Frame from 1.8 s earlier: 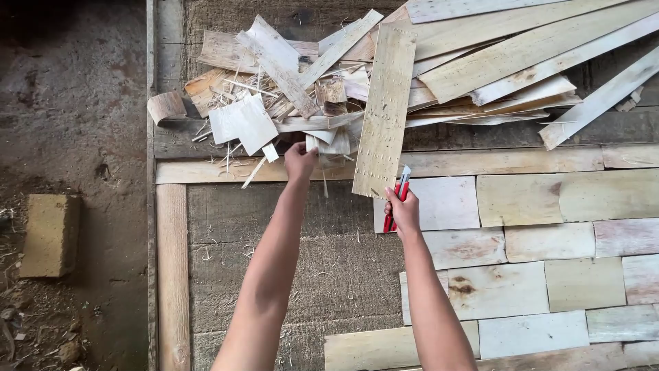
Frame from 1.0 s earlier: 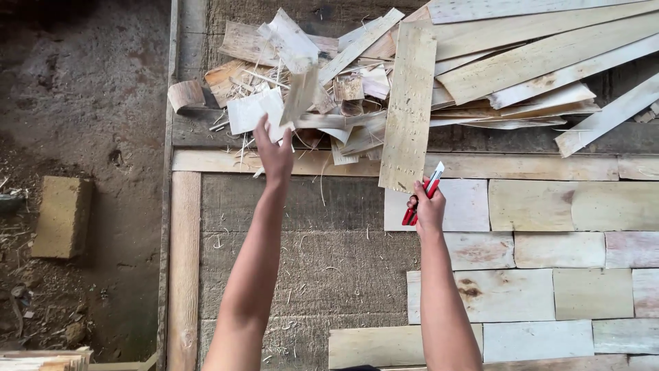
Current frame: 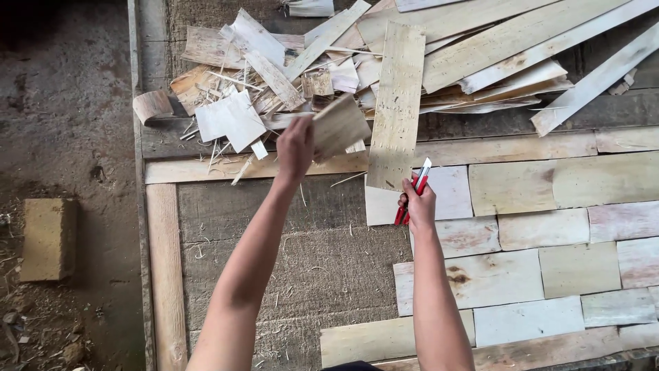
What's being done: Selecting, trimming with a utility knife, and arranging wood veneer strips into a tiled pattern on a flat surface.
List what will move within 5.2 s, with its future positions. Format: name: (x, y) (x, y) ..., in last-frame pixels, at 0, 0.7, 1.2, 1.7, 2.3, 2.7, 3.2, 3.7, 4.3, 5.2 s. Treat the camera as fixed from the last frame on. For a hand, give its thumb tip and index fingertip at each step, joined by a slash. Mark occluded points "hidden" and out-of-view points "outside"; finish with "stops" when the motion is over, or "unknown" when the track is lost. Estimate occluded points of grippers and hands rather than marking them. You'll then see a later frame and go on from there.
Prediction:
red utility knife: (414, 192) (408, 191) (411, 196) (406, 192) (375, 237) (386, 220) (391, 210) (353, 339) outside (431, 288)
wide yellowish veneer strip: (396, 107) (389, 108) (390, 111) (383, 109) (373, 109) (373, 109) (374, 125) (268, 292) (261, 315) (329, 282)
brown-streaked square veneer piece: (340, 126) (263, 102) (269, 109) stops
pale notched square veneer piece: (355, 146) (355, 146) (331, 142) (303, 209) (296, 258) (277, 129) (274, 80) stops
left hand: (312, 125)/(316, 119) (282, 136)/(284, 140) (313, 160)/(313, 164) (293, 238)/(287, 222) (282, 282)/(279, 264) (263, 175)/(253, 150) (284, 230)/(288, 220) (254, 287)/(243, 266) (266, 292)/(253, 281) (266, 312)/(219, 292)
right hand: (404, 180)/(409, 174) (398, 180)/(404, 173) (400, 184)/(406, 179) (397, 181)/(400, 176) (362, 220)/(367, 220) (384, 197)/(382, 199) (379, 200)/(385, 196) (343, 334)/(344, 335) outside/(363, 370) (414, 282)/(419, 271)

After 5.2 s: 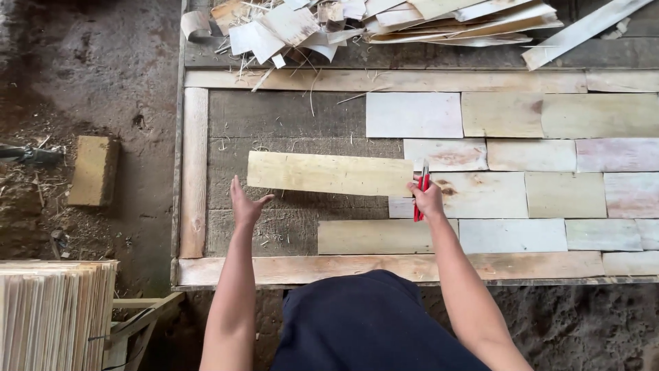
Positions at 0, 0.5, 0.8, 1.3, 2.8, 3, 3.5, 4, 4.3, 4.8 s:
red utility knife: (422, 191) (415, 172) (415, 157) (415, 160) (443, 157) (453, 159) (448, 163) (450, 163) (447, 165) (452, 161)
wide yellowish veneer strip: (331, 174) (325, 160) (322, 152) stops
left hand: (274, 198)/(236, 177) (279, 184)/(243, 162) (276, 176)/(241, 156) (279, 177)/(248, 155) (277, 175)/(245, 152) (278, 175)/(247, 152) stops
right hand: (407, 183)/(413, 178) (402, 168)/(407, 164) (405, 159)/(403, 155) (406, 163)/(404, 159) (429, 168)/(443, 153) (434, 171)/(455, 149) (429, 172)/(454, 152) (430, 170)/(455, 152) (429, 173)/(455, 155) (430, 166)/(455, 152)

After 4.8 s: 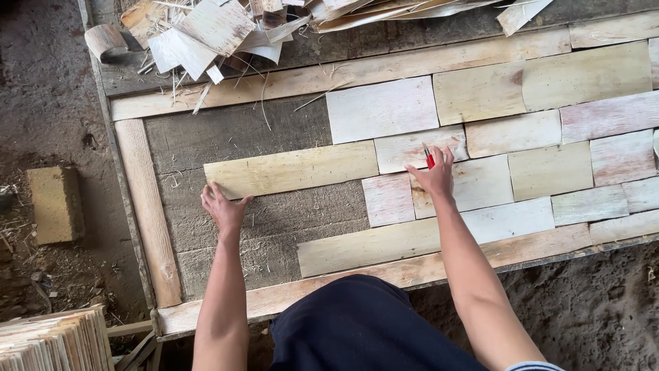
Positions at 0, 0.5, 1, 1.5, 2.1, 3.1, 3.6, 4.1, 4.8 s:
red utility knife: (429, 160) (412, 159) (425, 164) (426, 163) (426, 163) (419, 187) (416, 194) (416, 192) (420, 200)
left hand: (251, 198)/(212, 183) (252, 202)/(213, 185) (254, 201)/(218, 185) (253, 200)/(217, 184) (253, 198)/(218, 184) (295, 197)/(288, 187) (360, 219)/(360, 199) (359, 220)/(361, 198) (353, 223)/(355, 206)
right hand: (407, 169)/(432, 148) (402, 166)/(413, 154) (411, 169)/(430, 150) (411, 169)/(431, 149) (412, 169)/(432, 149) (413, 189)/(415, 186) (406, 197)/(410, 194) stops

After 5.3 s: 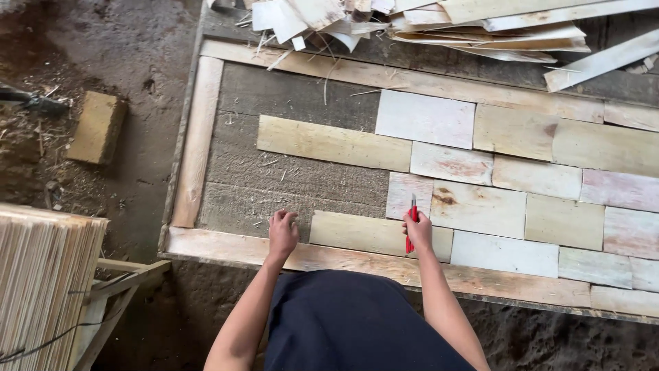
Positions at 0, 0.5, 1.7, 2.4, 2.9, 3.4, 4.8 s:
red utility knife: (412, 222) (380, 236) (344, 242) (333, 232) (307, 188) (336, 152) outside
wide yellowish veneer strip: (335, 143) (335, 143) (320, 134) (307, 116) (195, 70) (220, 131) outside
left hand: (294, 225)/(296, 215) (263, 214)/(263, 203) (278, 155)/(283, 118) (262, 163)/(256, 119) (293, 183)/(275, 166) (259, 171)/(254, 169) (268, 99)/(263, 82)
right hand: (404, 215)/(405, 213) (369, 229)/(371, 227) (335, 234)/(341, 233) (323, 221)/(328, 221) (287, 189)/(296, 188) (320, 165)/(326, 157) outside

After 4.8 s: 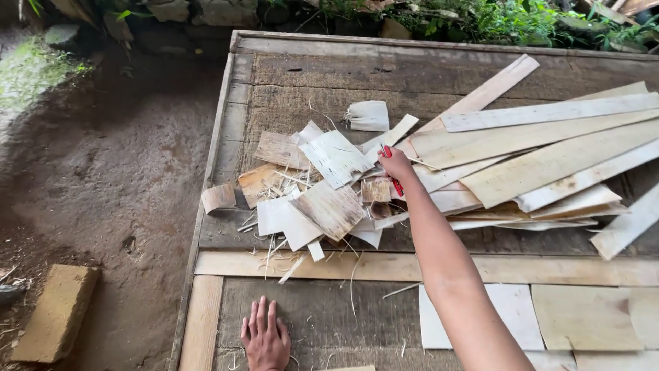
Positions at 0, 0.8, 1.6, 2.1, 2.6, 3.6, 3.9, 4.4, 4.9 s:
red utility knife: (391, 168) (470, 116) (462, 317) outside outside outside stops
wide yellowish veneer strip: (348, 368) (348, 368) (348, 368) outside outside outside outside outside outside
narrow veneer strip with pointed end: (468, 107) (475, 99) (448, 275) outside outside outside stops
left hand: (282, 321)/(274, 301) (280, 319)/(275, 300) (278, 317)/(273, 301) outside/(310, 366) outside outside stops
right hand: (381, 157)/(378, 155) (460, 112)/(457, 109) (443, 294)/(453, 294) outside outside outside outside outside outside

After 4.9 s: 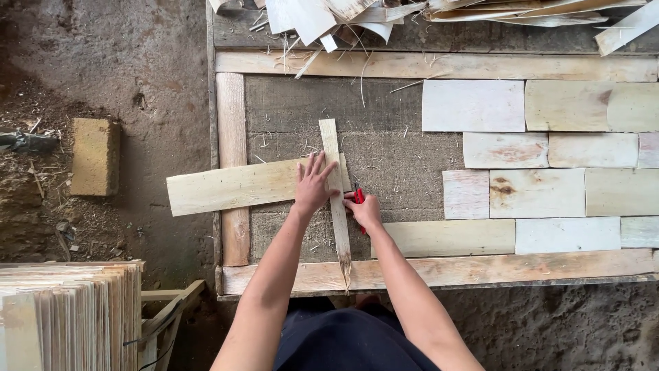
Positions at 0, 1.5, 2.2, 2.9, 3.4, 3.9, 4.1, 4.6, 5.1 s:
red utility knife: (359, 202) (345, 166) (345, 179) (353, 182) (346, 169) (343, 171) (345, 174) (348, 208) (355, 197)
right hand: (344, 203)/(346, 198) (343, 177)/(347, 174) (338, 199)/(347, 190) (352, 193)/(355, 192) (344, 172)/(347, 173) (340, 177)/(343, 177) (344, 184)/(346, 184) (351, 213)/(351, 212) (351, 200)/(353, 205)

